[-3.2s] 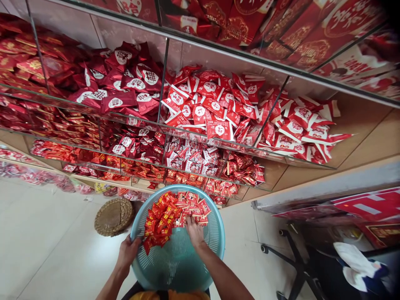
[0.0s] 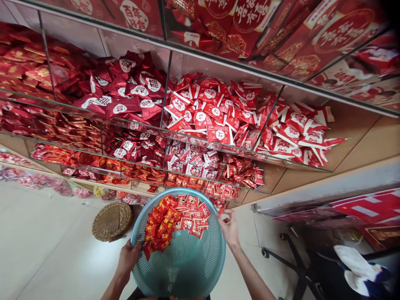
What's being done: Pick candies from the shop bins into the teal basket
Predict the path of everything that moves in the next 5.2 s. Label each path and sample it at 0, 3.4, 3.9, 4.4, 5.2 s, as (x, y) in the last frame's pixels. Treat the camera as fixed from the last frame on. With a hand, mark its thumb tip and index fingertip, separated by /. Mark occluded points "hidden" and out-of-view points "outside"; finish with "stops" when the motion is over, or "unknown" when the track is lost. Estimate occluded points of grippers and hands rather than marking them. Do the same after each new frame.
red and white candy packet: hidden hidden (196, 229) (188, 223) hidden

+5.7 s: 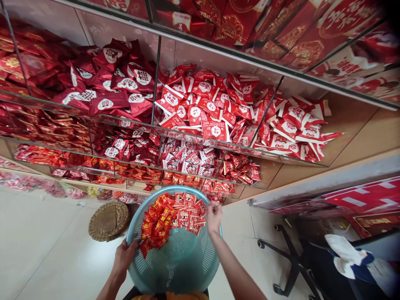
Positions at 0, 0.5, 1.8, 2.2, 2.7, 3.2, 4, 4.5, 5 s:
red and white candy packet: hidden hidden hidden hidden hidden hidden hidden (224, 197) (195, 215)

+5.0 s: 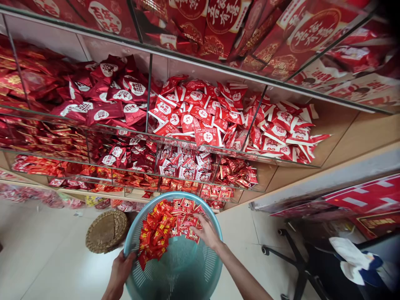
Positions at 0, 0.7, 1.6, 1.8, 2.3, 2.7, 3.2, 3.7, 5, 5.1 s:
red and white candy packet: hidden hidden hidden hidden (234, 202) (205, 230) (204, 227) (199, 239) hidden hidden
right hand: (192, 226)/(192, 215) (189, 221)/(186, 215) (225, 195)/(221, 189) (225, 194)/(220, 191) (233, 200)/(230, 200) (207, 230)/(209, 233) (206, 227)/(209, 230) (200, 239)/(202, 242) (198, 223)/(201, 228) (198, 223)/(201, 228)

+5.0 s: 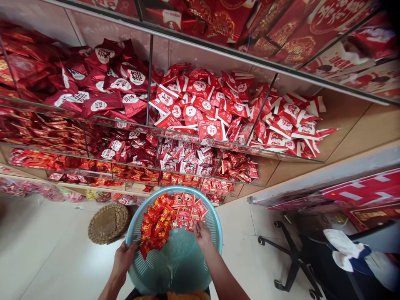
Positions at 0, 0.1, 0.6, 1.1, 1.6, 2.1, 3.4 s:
red and white candy packet: hidden hidden hidden hidden hidden (204, 226) (195, 224)
right hand: (198, 216)/(201, 221) (198, 216)/(201, 221) (209, 218)/(209, 219) unknown

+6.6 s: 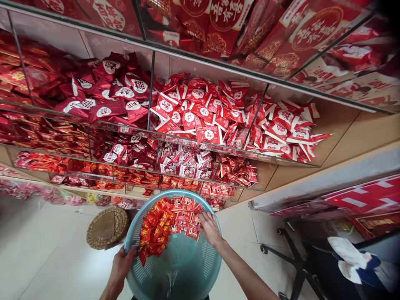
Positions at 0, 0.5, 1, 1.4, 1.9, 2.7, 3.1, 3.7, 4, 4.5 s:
red and white candy packet: hidden hidden hidden hidden hidden (216, 201) (205, 210) (201, 213) (200, 212) (197, 212)
right hand: (199, 225)/(196, 216) (199, 223)/(195, 214) (197, 222)/(194, 214) (207, 206)/(207, 201) (210, 185)/(209, 184) (214, 201)/(216, 203) (205, 212)/(207, 212) (203, 210)/(198, 214) (203, 211)/(198, 215) (202, 212)/(200, 210)

